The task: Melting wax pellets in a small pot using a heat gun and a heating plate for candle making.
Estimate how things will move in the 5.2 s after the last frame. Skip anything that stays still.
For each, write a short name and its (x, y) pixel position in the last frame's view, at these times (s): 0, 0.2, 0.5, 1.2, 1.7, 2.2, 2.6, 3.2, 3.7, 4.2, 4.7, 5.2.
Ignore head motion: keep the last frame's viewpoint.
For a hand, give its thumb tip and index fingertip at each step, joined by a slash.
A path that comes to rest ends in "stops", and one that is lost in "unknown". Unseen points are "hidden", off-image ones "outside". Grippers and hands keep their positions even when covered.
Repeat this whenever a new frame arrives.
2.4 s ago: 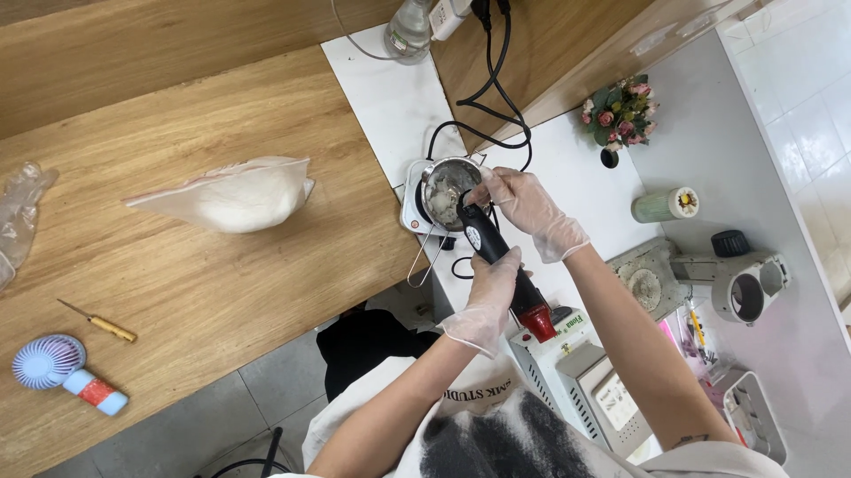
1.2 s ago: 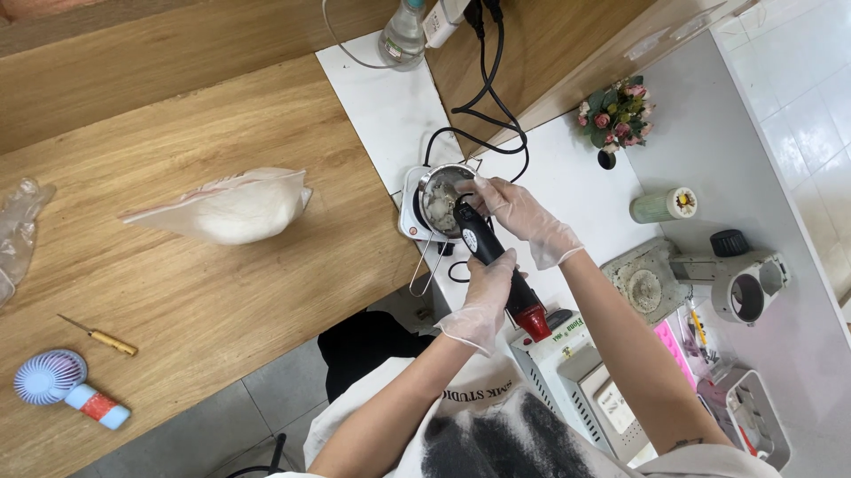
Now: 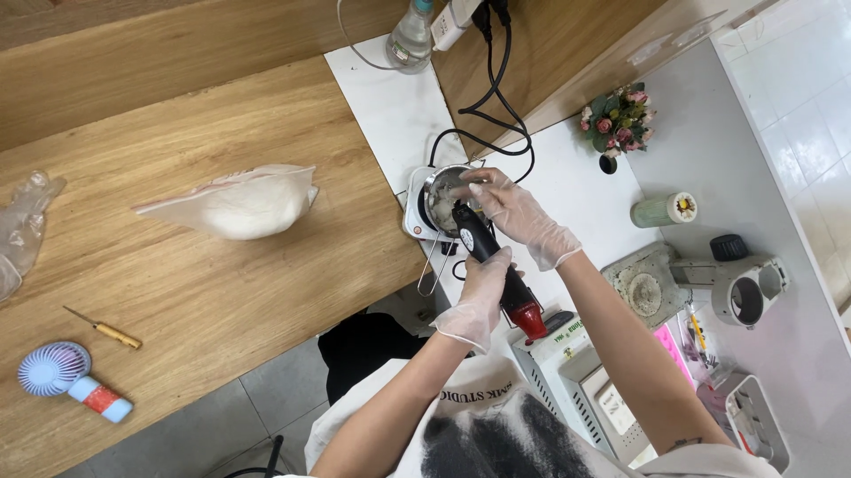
black heat gun with red nozzle: (499, 271) (500, 272) (498, 274) (553, 268) (652, 261) (587, 212) (604, 219) (541, 220) (527, 214) (524, 213) (519, 209) (515, 209)
small steel pot with wire handle: (453, 200) (453, 200) (453, 200) (453, 200) (453, 200) (455, 215) (454, 218) stops
left hand: (506, 251)/(496, 253) (507, 250)/(498, 253) (505, 252)/(500, 255) (571, 290)/(570, 269) (581, 296)/(562, 245) (447, 279)/(429, 271) (437, 279)/(435, 283) (440, 284)/(434, 290) stops
right hand: (472, 190)/(459, 203) (470, 195)/(465, 212) (471, 193)/(464, 212) (568, 255)/(546, 253) (679, 227)/(680, 227) (651, 192)/(642, 200) (641, 198)/(652, 207) (596, 210)/(587, 213) (600, 203)/(582, 211) (602, 205)/(579, 212) (593, 198)/(572, 206) (587, 198)/(568, 206)

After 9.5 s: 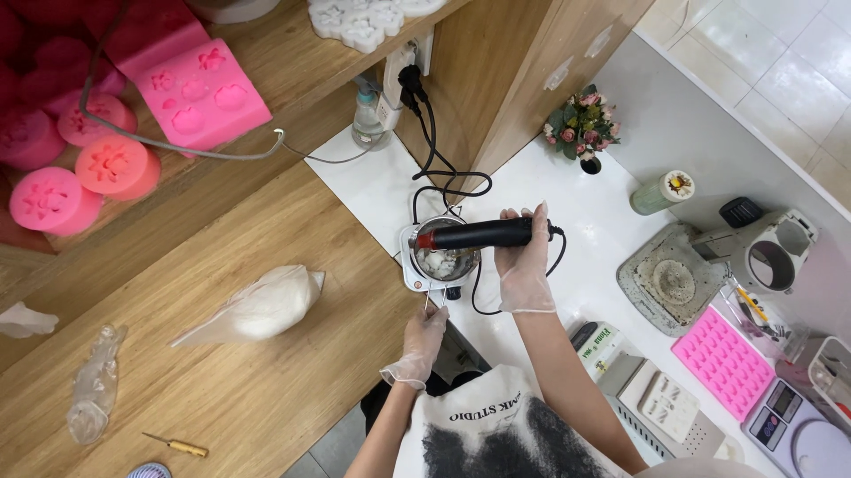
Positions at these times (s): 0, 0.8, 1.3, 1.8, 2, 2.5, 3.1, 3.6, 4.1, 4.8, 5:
black heat gun with red nozzle: (481, 234) (480, 236) (484, 235) (489, 237) (489, 238) (490, 239) (498, 219) stops
left hand: (444, 311)/(441, 317) (446, 312)/(444, 321) (446, 315)/(445, 324) (447, 314)/(446, 321) (445, 314)/(446, 322) (444, 315)/(444, 324) (445, 314)/(438, 316) (439, 313)/(431, 313) (424, 303)/(412, 278) (400, 288)/(397, 256) (401, 290)/(396, 260)
right hand: (548, 207)/(528, 218) (545, 209)/(527, 218) (545, 209)/(530, 218) (547, 212)/(532, 221) (547, 211)/(532, 221) (545, 209)/(532, 219) (540, 174)/(527, 187) (540, 177)/(528, 188) (549, 170)/(535, 183) (558, 181)/(548, 193) (558, 193)/(548, 205)

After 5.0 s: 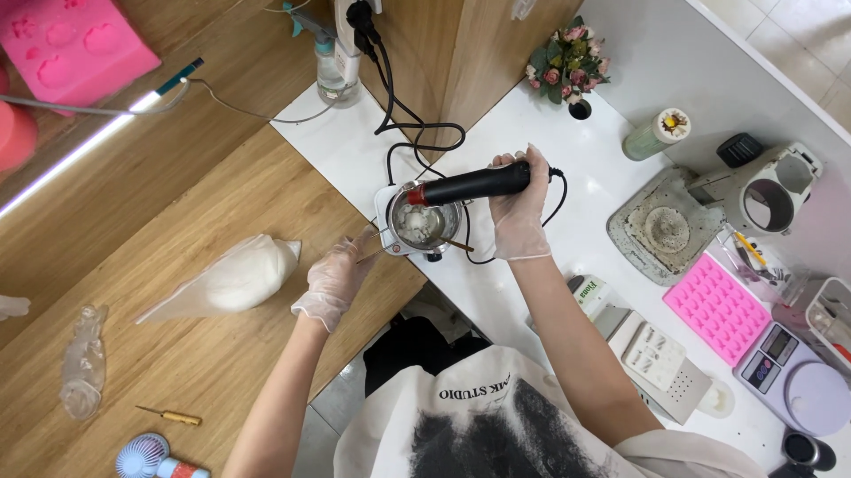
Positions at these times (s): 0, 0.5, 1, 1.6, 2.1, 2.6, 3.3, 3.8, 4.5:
black heat gun with red nozzle: (475, 183) (471, 188) (468, 190) (465, 192) (464, 194) (464, 194) (465, 195) (462, 199) (471, 194)
left hand: (373, 260)/(367, 229) (374, 262)/(367, 231) (373, 262)/(366, 232) (374, 258)/(368, 228) (374, 258)/(368, 229) (371, 259)/(366, 228) (370, 259)/(366, 229) (370, 257)/(364, 225) (367, 243)/(368, 215)
right hand: (532, 148)/(521, 161) (524, 162)/(518, 165) (522, 161)/(516, 167) (518, 161)/(509, 168) (515, 162)/(508, 170) (517, 163)/(511, 172) (520, 167)/(513, 174) (516, 167)/(510, 177) (525, 166)/(517, 174)

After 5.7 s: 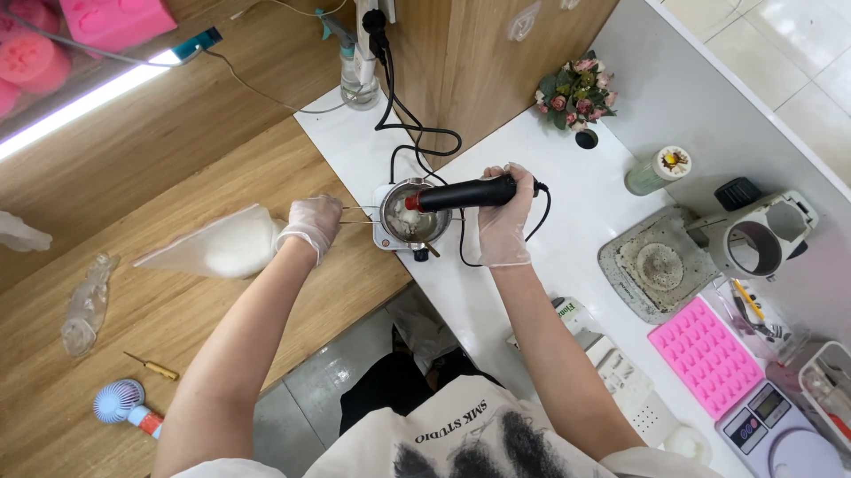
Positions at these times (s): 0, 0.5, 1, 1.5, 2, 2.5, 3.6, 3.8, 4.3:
left hand: (333, 221)/(330, 212) (336, 193)/(337, 190) (342, 170)/(340, 164) (349, 172)/(348, 160) stops
right hand: (516, 166)/(510, 167) (512, 168)/(506, 173) (519, 185)/(511, 189) (517, 187)/(508, 191) (511, 185)/(503, 190) (514, 183)/(506, 187) (512, 181)/(504, 186) stops

